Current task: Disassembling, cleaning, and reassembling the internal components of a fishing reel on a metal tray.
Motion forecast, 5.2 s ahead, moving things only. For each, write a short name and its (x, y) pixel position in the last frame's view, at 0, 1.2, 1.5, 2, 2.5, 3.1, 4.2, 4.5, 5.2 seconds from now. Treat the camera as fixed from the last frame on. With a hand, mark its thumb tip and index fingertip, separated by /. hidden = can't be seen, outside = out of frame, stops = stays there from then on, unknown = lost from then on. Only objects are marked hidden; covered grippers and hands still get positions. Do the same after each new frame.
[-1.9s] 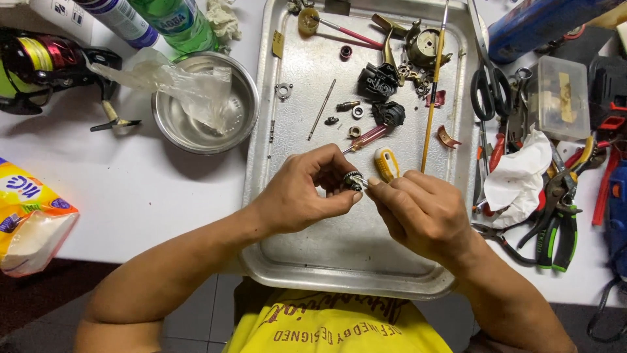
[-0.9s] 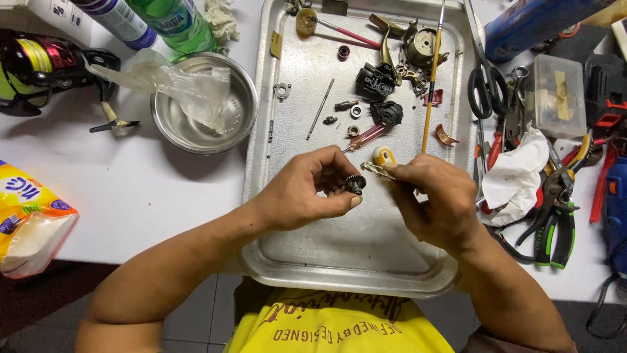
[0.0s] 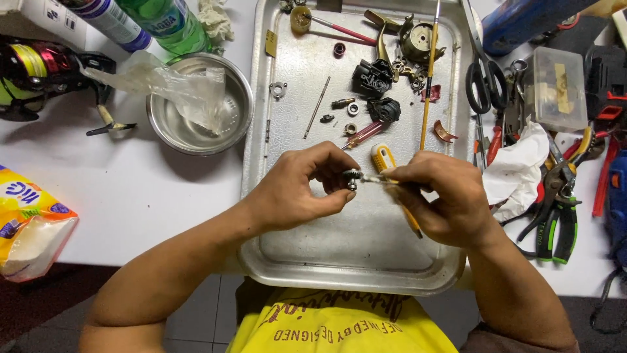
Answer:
small dark drive gear with shaft: (352, 177) (351, 175) (354, 175) (357, 171) (352, 170) (350, 173) (352, 168) (351, 162) (349, 160)
metal tweezers: (395, 182) (388, 183) (383, 177) (387, 175) (388, 175) (382, 181) stops
small greasy tissue wad: (367, 178) hidden hidden hidden hidden (359, 170) (359, 166) stops
left hand: (351, 197)/(356, 173) (356, 187)/(357, 159) (358, 190)/(359, 158) (359, 188)/(361, 153) (354, 178)/(352, 155) (358, 184)/(348, 160) (359, 189)/(358, 158) (356, 183)/(356, 152) (352, 180)/(352, 144)
right hand: (388, 185)/(386, 177) (372, 179)/(367, 178) (374, 180)/(365, 176) (375, 175)/(367, 171) (375, 170)/(369, 166) (376, 179)/(375, 172) (375, 174)/(370, 169) (377, 173)/(373, 168) (379, 172)/(371, 168)

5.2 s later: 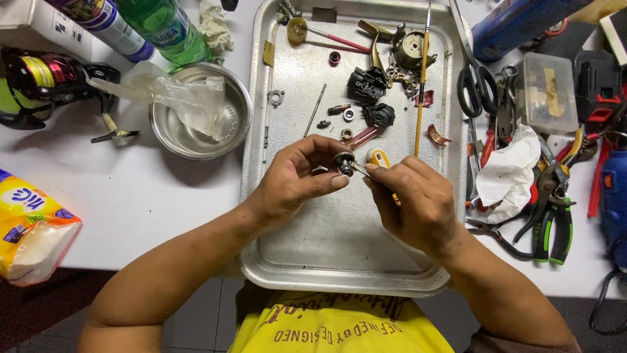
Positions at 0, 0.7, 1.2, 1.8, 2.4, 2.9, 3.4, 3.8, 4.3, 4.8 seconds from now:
small dark drive gear with shaft: (344, 162) (345, 165) (345, 162) (348, 166) (349, 169) (349, 168) (345, 167) (341, 162) (346, 179) (348, 186)
metal tweezers: (373, 177) (373, 179) (372, 180) (380, 179) (379, 176) (379, 175) (376, 176) (380, 176) (374, 187) (375, 190)
small greasy tissue wad: (352, 165) (354, 166) (353, 167) (353, 174) (354, 174) (356, 172) (358, 170) (359, 169) (352, 179) (352, 186)
left hand: (347, 181)/(347, 146) (347, 177)/(347, 160) (349, 177)/(346, 154) (353, 181)/(351, 153) (353, 184)/(351, 155) (352, 184)/(352, 154) (349, 185)/(349, 152) (344, 177)/(346, 151) (348, 196)/(353, 175) (350, 202)/(354, 182)
right hand: (374, 173)/(365, 169) (371, 174)/(363, 174) (364, 180)/(361, 179) (365, 174)/(358, 170) (367, 173)/(359, 172) (370, 171)/(360, 170) (370, 174)/(359, 169) (378, 179)/(378, 169) (373, 182)/(365, 180) (369, 186)/(359, 184)

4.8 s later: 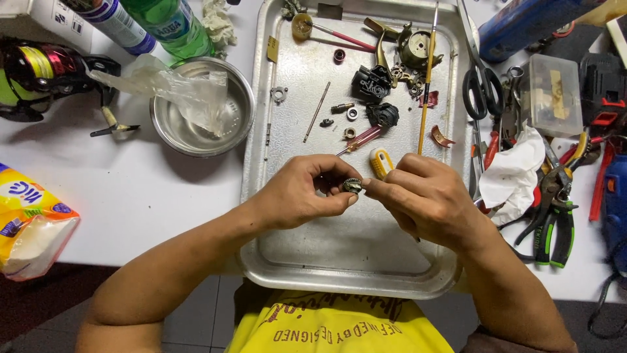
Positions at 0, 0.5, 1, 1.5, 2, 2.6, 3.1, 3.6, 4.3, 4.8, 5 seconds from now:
small dark drive gear with shaft: (352, 185) (348, 163) (345, 159) (354, 175) (354, 180) (352, 180) (353, 188) (352, 184) (351, 185) (353, 188) (354, 191)
metal tweezers: (380, 190) (378, 176) (383, 182) (381, 185) (381, 170) (390, 175) (397, 183) (397, 193) (404, 179) (401, 191) (397, 195)
small greasy tissue wad: (357, 185) (357, 165) (355, 173) (360, 176) (360, 162) (366, 168) (369, 181) (367, 189) (377, 176) (373, 188) (368, 193)
left hand: (354, 201)/(358, 181) (352, 178)/(353, 155) (350, 173)/(349, 150) (355, 192)/(361, 167) (353, 196)/(355, 144) (351, 194)/(351, 145) (350, 199)/(352, 172) (349, 195)/(350, 167) (351, 197)/(354, 159) (355, 201)/(362, 179) (353, 200)/(359, 178)
right hand: (374, 186)/(364, 184) (377, 173)/(366, 172) (373, 180)/(368, 175) (371, 176)/(367, 175) (375, 171)/(370, 168) (385, 175)/(380, 167) (390, 188)/(384, 180) (387, 193)/(384, 188) (397, 180)/(394, 174) (393, 190)/(388, 185) (389, 193)/(384, 190)

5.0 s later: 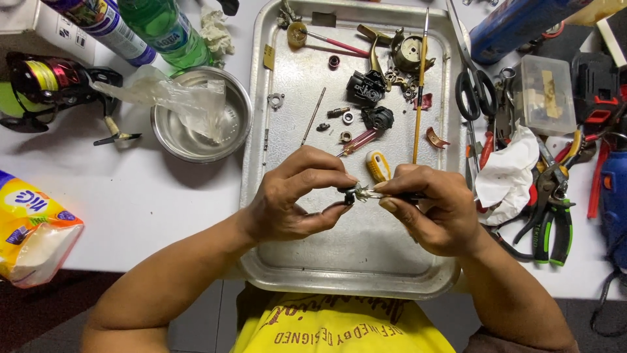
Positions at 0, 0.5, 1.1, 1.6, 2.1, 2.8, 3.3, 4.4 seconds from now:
small dark drive gear with shaft: (348, 192) (346, 194) (340, 195) (352, 189) (352, 200) (360, 193) (346, 181) (345, 181)
metal tweezers: (390, 195) (383, 198) (384, 193) (399, 193) (396, 196) (397, 184) (391, 192) (385, 192)
small greasy tissue wad: (362, 193) (358, 196) (357, 191) (374, 191) (370, 195) (373, 181) (364, 190) (355, 190)
left hand: (348, 200)/(352, 179) (347, 207)/(352, 177) (344, 210)/(344, 173) (350, 196)/(352, 169) (355, 207)/(349, 193) (353, 195)/(357, 187) (350, 193)/(337, 155) (347, 197)/(337, 142)

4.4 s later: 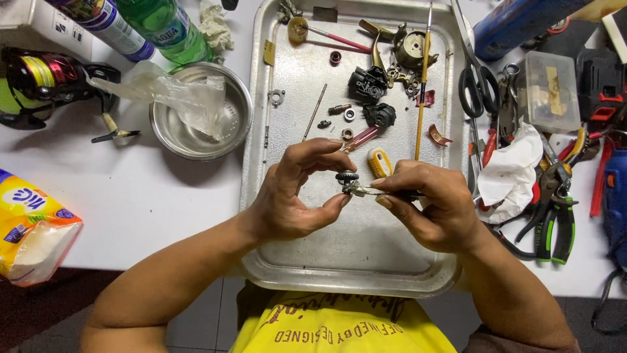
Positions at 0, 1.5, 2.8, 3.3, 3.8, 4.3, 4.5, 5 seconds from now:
small dark drive gear with shaft: (347, 180) (352, 184) (353, 185) (353, 185) (352, 182) (338, 168) (336, 166) (317, 182)
metal tweezers: (387, 192) (390, 196) (387, 201) (387, 198) (388, 196) (407, 153) (401, 158) (375, 177)
small greasy tissue wad: (357, 189) (359, 195) (356, 199) (356, 197) (360, 195) (386, 149) (380, 154) (352, 175)
left hand: (348, 197)/(339, 141) (353, 202)/(342, 146) (352, 197)/(348, 151) (351, 199)/(345, 152) (351, 198)/(342, 146) (337, 183)/(331, 132) (329, 172)/(338, 134) (356, 188)/(358, 148)
right hand: (380, 193)/(375, 186) (381, 198)/(377, 192) (376, 203)/(374, 200) (376, 200)/(371, 195) (383, 199)/(378, 194) (414, 156)/(403, 151) (410, 152)/(395, 154) (379, 165)/(376, 191)

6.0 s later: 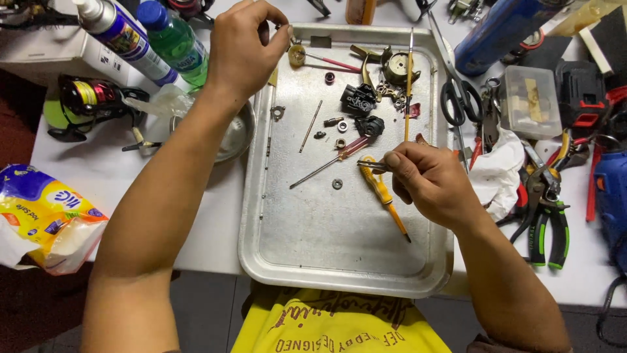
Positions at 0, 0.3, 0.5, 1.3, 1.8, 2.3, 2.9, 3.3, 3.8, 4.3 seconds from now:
small dark drive gear with shaft: hidden hidden hidden (347, 159) (351, 174) (337, 155) hidden hidden hidden hidden
metal tweezers: (382, 168) (392, 161) (387, 174) (341, 219) stops
crumpled white tissue sheet: (498, 175) (498, 175) (498, 175) (493, 170) (409, 187) (368, 167) (371, 179) (348, 180) stops
left hand: (286, 25)/(285, 28) (285, 29)/(282, 21) (288, 29)/(287, 11) (339, 166)/(352, 137) (343, 179)/(353, 139) (336, 154)/(346, 136) (350, 178)/(352, 157) (340, 162)/(338, 150) (339, 173)/(345, 160) (339, 174)/(347, 166)
right hand: (389, 159)/(388, 180) (400, 153)/(398, 177) (378, 173)/(375, 177) (478, 184)/(502, 150) (410, 175)/(418, 162) (367, 152)/(362, 153) (360, 154)/(364, 150) (362, 175)/(356, 148) (354, 179)/(356, 156) (360, 181)/(356, 161)

